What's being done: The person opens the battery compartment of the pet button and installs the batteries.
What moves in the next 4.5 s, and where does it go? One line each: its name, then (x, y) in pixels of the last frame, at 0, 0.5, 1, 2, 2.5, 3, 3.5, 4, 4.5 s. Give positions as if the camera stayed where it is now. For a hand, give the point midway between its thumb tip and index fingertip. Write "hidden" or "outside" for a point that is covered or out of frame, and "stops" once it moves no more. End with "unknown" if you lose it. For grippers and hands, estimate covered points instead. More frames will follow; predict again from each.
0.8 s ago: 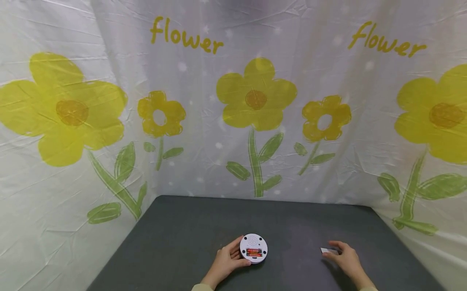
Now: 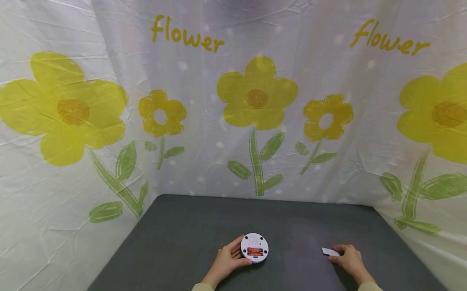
small white battery cover: (331, 252) (329, 252) (308, 245) (263, 249) (256, 252) stops
right hand: (325, 253) (323, 254) (303, 247) (258, 250) (251, 255) stops

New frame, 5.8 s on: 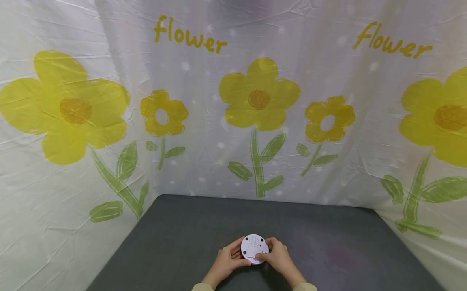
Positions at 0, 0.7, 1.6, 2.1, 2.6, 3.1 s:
round blue and white pet button: (255, 249) (255, 249) (258, 242) (260, 237) (262, 240) (264, 246)
small white battery cover: (255, 254) (256, 254) (258, 249) (260, 238) hidden hidden
left hand: (244, 247) (243, 250) (246, 240) (249, 234) (252, 241) (254, 248)
right hand: (256, 248) (257, 245) (263, 238) (265, 233) (265, 237) (266, 246)

